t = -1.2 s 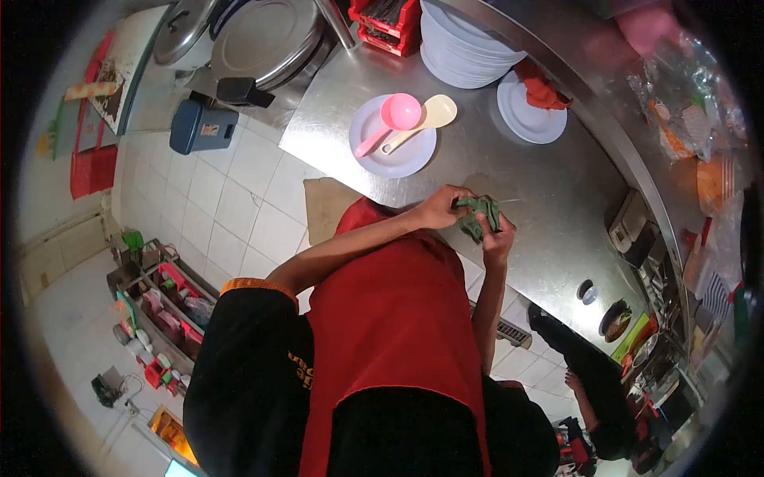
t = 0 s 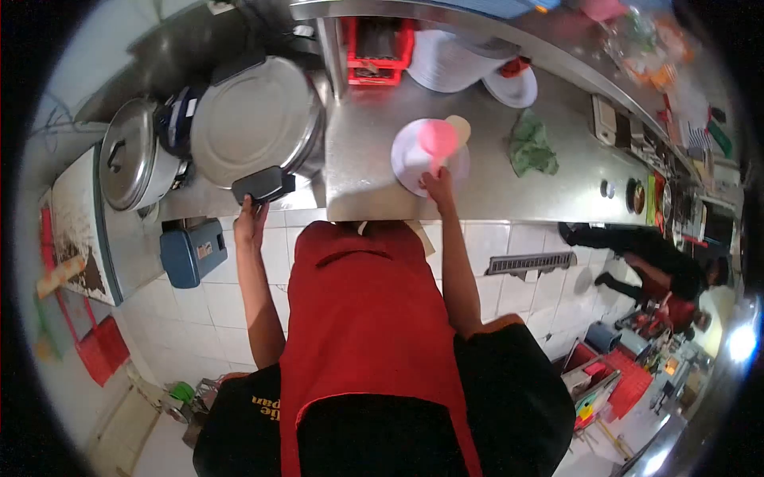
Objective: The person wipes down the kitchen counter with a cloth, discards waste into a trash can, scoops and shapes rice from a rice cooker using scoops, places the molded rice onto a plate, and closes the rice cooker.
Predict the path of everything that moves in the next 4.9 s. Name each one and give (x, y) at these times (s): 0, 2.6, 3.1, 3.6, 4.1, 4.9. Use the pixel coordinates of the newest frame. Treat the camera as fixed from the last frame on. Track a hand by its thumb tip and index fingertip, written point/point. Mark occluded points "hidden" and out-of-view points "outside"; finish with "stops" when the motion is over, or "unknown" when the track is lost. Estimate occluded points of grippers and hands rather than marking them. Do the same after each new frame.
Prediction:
pink plastic scoop: (437, 142) (318, 280) (287, 222) (254, 131) (278, 139) (267, 172)
cream rice paddle: (457, 131) (313, 249) (293, 183) (330, 251) (322, 277) (302, 311)
rice cooker lid with black handle: (254, 123) (215, 37) stops
left hand: (245, 196)/(255, 194) (181, 93)/(199, 77) (272, 252)/(283, 232) (246, 136)/(240, 131) (263, 137)/(265, 131) (270, 160)/(270, 158)
right hand: (424, 173)/(432, 171) (283, 278)/(291, 272) (262, 241)/(274, 234) (312, 280)/(310, 280) (305, 301)/(301, 301) (286, 321)/(287, 318)

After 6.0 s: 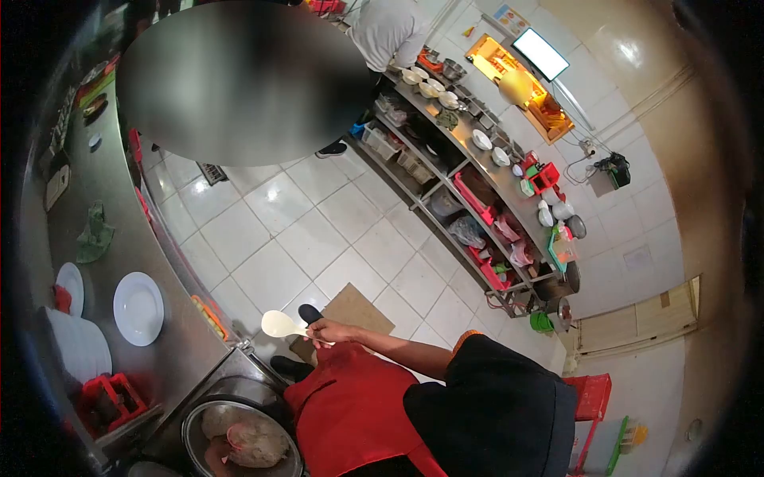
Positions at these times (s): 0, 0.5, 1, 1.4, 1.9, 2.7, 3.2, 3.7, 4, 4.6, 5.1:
pink plastic scoop: (236, 439) (239, 420) (247, 413) (257, 420) (224, 454) (233, 462) (235, 463) (242, 424) (265, 424) (228, 443) (231, 456)
cream rice paddle: (281, 324) (264, 340) (258, 363) (248, 364) (211, 436) (223, 459) (212, 456) (204, 422) (223, 399) (224, 447) (212, 454)
molded rice portion: hidden hidden hidden hidden (222, 453) (220, 458) (231, 462) (254, 435) (267, 419) (223, 439) (226, 456)
left hand: (230, 446)/(224, 441) (240, 428)/(234, 426) (250, 426)/(243, 423) (255, 432)/(251, 430) (244, 465)/(244, 461) (245, 458)/(251, 455) (246, 458)/(257, 455) (246, 433)/(248, 435) (264, 436)/(264, 439) (247, 449)/(250, 448) (240, 452)/(253, 453)
right hand: (307, 332)/(306, 341) (309, 352)/(297, 351) (291, 362)/(284, 362) (279, 362)/(274, 363) (229, 427)/(243, 424) (227, 451)/(240, 433) (215, 450)/(230, 436) (207, 414)/(230, 397) (229, 390)/(255, 377) (227, 438)/(243, 422) (215, 447)/(236, 437)

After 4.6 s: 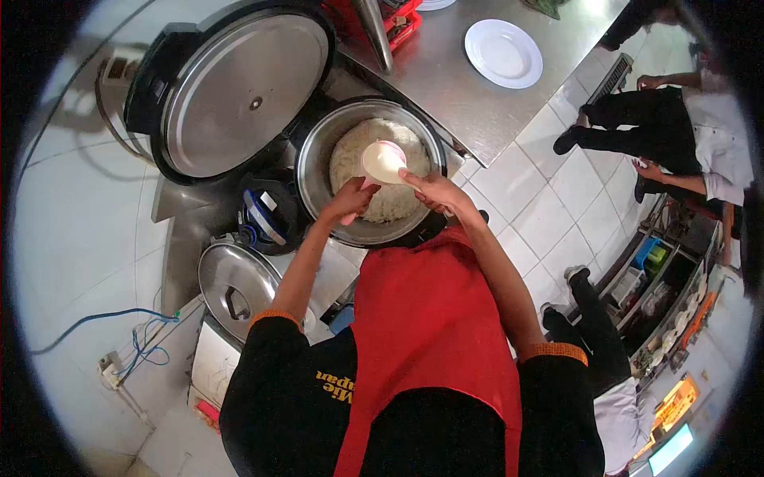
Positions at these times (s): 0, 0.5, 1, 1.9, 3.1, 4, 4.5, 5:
pink plastic scoop: (381, 165) (364, 168) (358, 166) (347, 167) (336, 164) (370, 159) (427, 108) (501, 43)
cream rice paddle: (384, 165) (367, 145) (364, 162) (377, 173) (367, 172) (321, 174) (547, 191) (559, 261)
molded rice portion: (384, 157) (363, 162) (358, 159) (345, 162) (333, 160) (370, 155) (429, 103) (505, 52)
left hand: (378, 188)/(378, 191) (375, 181)/(374, 196) (370, 183)/(373, 194) (363, 185)/(365, 194) (364, 193)/(359, 189) (394, 200)/(388, 198) (428, 141)/(422, 144) (488, 46)/(482, 41)
right hand: (402, 172)/(427, 195) (382, 152)/(399, 180) (381, 170)/(405, 197) (389, 177)/(417, 192) (388, 177)/(412, 190) (348, 185)/(371, 179) (552, 213)/(548, 235) (557, 279)/(544, 293)

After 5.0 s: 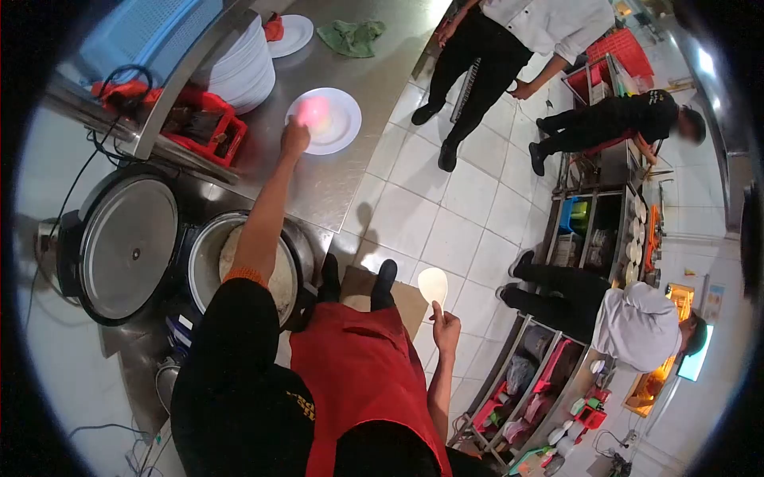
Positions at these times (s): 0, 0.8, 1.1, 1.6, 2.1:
pink plastic scoop: (312, 114) (313, 189) (313, 94) (277, 35) (277, 34)
cream rice paddle: (433, 287) (344, 156) (347, 67) (290, 18) (292, 18)
rice cooker lid with black handle: (128, 247) (128, 247) (128, 247) (126, 250) (191, 287)
left hand: (302, 123)/(296, 121) (300, 242)/(286, 220) (107, 238)/(93, 236) (76, 227)/(53, 243) (203, 318)/(161, 333)
right hand: (437, 305)/(434, 321) (323, 202)/(332, 202) (322, 104)/(326, 104) (286, 33)/(293, 34) (338, 88)/(339, 90)

